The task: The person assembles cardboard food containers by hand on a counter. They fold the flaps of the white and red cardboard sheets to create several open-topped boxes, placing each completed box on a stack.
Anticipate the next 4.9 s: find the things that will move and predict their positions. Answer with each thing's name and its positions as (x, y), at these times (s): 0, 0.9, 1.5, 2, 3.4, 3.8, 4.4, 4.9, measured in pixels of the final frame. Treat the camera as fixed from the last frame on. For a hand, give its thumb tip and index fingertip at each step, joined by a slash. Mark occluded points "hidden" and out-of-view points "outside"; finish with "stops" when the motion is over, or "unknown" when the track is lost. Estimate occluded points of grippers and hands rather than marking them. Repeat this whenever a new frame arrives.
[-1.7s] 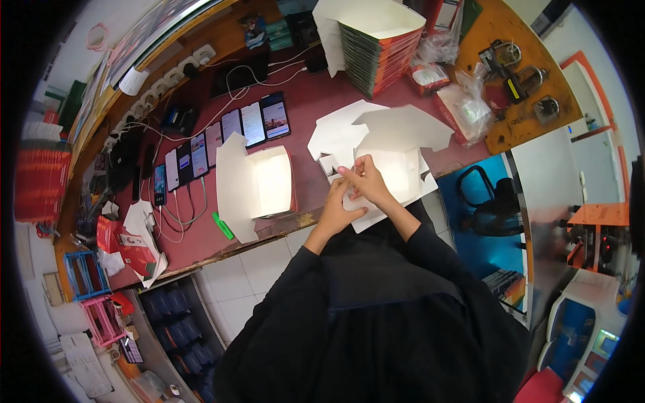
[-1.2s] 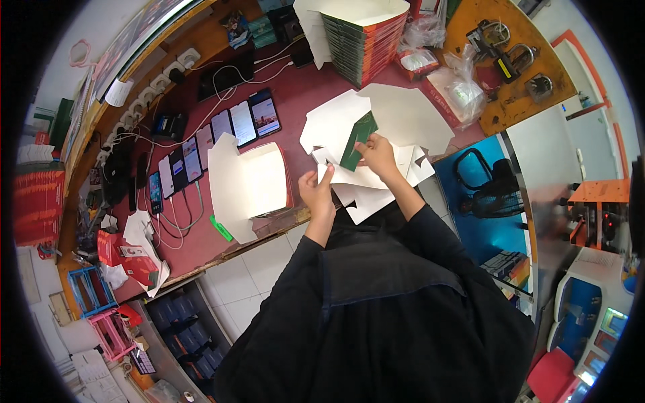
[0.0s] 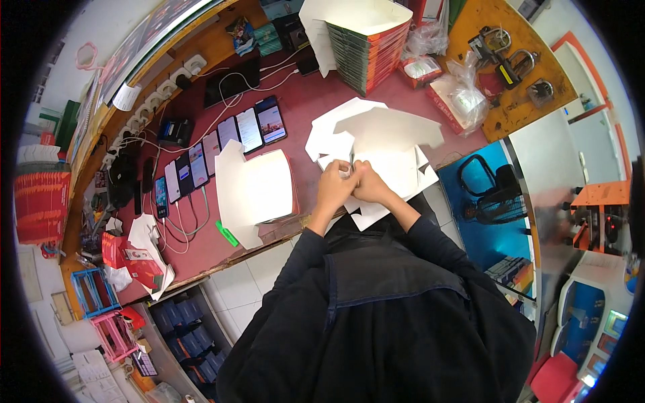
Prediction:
white and red cardboard food box: (387, 164) (391, 181) (257, 166) (258, 185) (266, 186) stops
white and red cardboard food box: (337, 133) (337, 133) (337, 133) (337, 133) (337, 133) (416, 157) (418, 170) (464, 185)
left hand: (359, 169)/(347, 164) (349, 173)/(347, 165) (280, 217)/(273, 204) (289, 220)/(285, 219) (393, 199)/(391, 170) (386, 198)/(382, 166) (383, 188)/(377, 179) (381, 170)/(374, 172)
right hand: (351, 186)/(353, 170) (349, 183)/(347, 167) (279, 207)/(265, 195) (279, 214)/(272, 206) (457, 170)/(464, 157) (450, 180)/(458, 166) (450, 191)/(455, 177) (405, 189)/(412, 175)

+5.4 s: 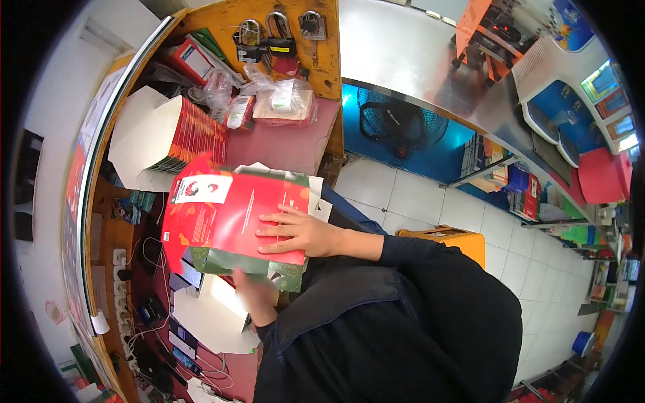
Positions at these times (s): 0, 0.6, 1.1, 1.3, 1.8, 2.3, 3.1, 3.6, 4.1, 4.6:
white and red cardboard food box: (242, 222) (235, 245) (223, 241) (243, 224) (274, 241) (259, 231) (273, 202) (277, 215) (272, 214) (271, 201)
left hand: (240, 254)/(232, 235) (242, 250)/(231, 237) (250, 250)/(229, 230) (256, 243)/(258, 231) (284, 252)/(289, 242) (246, 245)/(243, 233) (283, 244)/(261, 228) (247, 255)/(253, 251) (252, 240)/(249, 237) (258, 227)/(256, 233)
right hand: (283, 243)/(261, 235) (275, 253)/(257, 251) (265, 280)/(235, 224) (272, 246)/(249, 200) (276, 247)/(268, 237) (302, 219)/(276, 212) (255, 227)/(256, 218) (254, 217)/(256, 210) (258, 221)/(255, 213) (276, 238)/(265, 226)

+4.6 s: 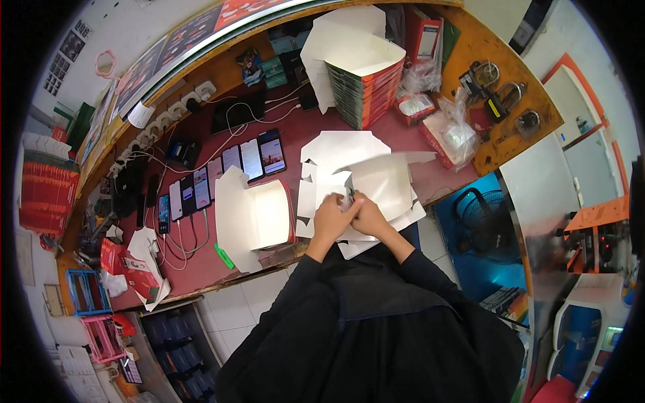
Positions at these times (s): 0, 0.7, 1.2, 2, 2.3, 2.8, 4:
white and red cardboard food box: (381, 189) (391, 203) (376, 196) (258, 206) (260, 209) (253, 218) (239, 224)
white and red cardboard food box: (335, 166) (335, 166) (335, 166) (335, 166) (335, 166) (335, 166) (358, 190)
left hand: (353, 195)/(342, 195) (354, 205)/(354, 198) (348, 228)/(349, 222) (283, 246)/(280, 242) (285, 244)/(280, 243) (287, 247)/(285, 244) (357, 243)/(362, 229)
right hand: (351, 214)/(353, 199) (355, 216)/(359, 199) (360, 220)/(357, 203) (261, 244)/(248, 235) (269, 241)/(262, 234) (282, 242)/(278, 237) (375, 206)/(389, 189)

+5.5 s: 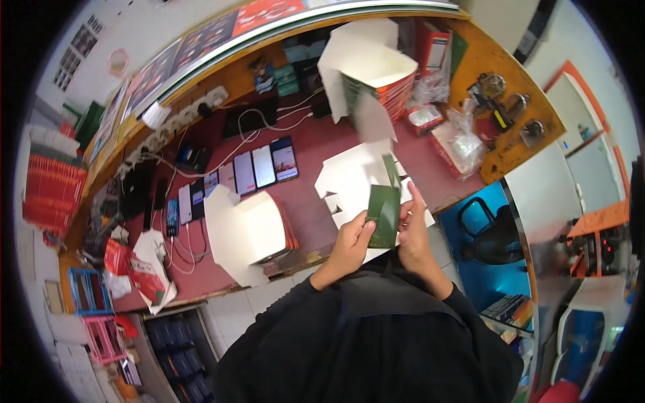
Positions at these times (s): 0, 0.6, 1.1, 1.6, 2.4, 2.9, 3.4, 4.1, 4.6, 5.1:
white and red cardboard food box: (383, 207) (373, 240) (379, 211) (382, 202) (377, 203) (367, 197) (390, 207) (382, 199) (278, 187) (253, 226)
left hand: (374, 221)/(382, 218) (372, 254)/(381, 255) (344, 224)/(329, 208) (354, 228)/(350, 220) (341, 222)/(343, 217) (351, 212)/(333, 204) (347, 211)/(350, 203) (353, 229)/(351, 220) (282, 257)/(277, 251) (282, 259)/(277, 254)
right hand: (392, 227)/(411, 180) (376, 227)/(379, 218) (428, 215)/(417, 204) (345, 209)/(350, 201) (354, 203)/(354, 194) (344, 229)/(346, 215) (350, 223)/(347, 209) (361, 227)/(360, 211) (281, 232)/(267, 224) (258, 264)/(248, 258)

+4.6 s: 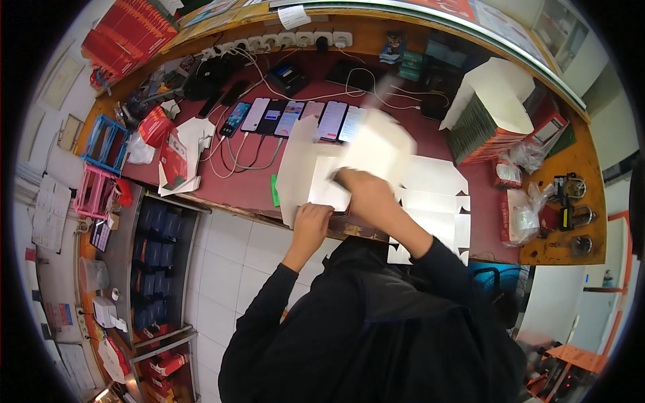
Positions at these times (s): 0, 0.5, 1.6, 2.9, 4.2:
white and red cardboard food box: (375, 151) (321, 169) (332, 174) stops
white and red cardboard food box: (431, 201) (431, 201) (431, 201) (431, 201) (452, 196)
left hand: (329, 214)/(329, 205) (326, 215)/(326, 208) (364, 224)/(359, 214) (410, 261)/(434, 232) (435, 259)/(450, 241)
right hand: (351, 191)/(344, 176) (307, 206)/(301, 195) (363, 211)/(359, 189) (473, 274)/(482, 268) (451, 239)/(461, 224)

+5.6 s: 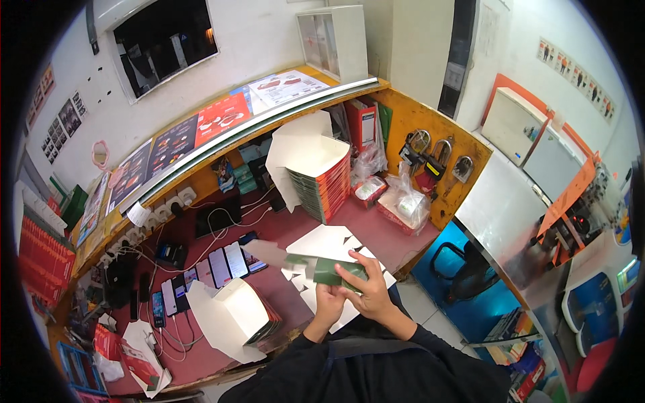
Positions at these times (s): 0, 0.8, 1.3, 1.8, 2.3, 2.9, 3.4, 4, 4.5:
white and red cardboard food box: (324, 270) (347, 310) (354, 310) (337, 282) (346, 275) (350, 282) (355, 284) (365, 290) (357, 280)
left hand: (349, 283)/(339, 265) (352, 316)/(360, 318) (341, 310)/(349, 305) (320, 305)/(313, 296) (316, 300)/(303, 291) (322, 284)/(318, 282) (329, 284)/(324, 289) (326, 290)/(327, 286) (325, 296)/(328, 296)
right hand: (339, 293)/(339, 266) (358, 309)/(355, 305) (384, 312)/(370, 299) (357, 292)/(352, 282) (323, 279)/(328, 278) (325, 283)/(326, 276) (319, 301)/(318, 289) (330, 299)/(328, 283) (327, 302)/(328, 284)

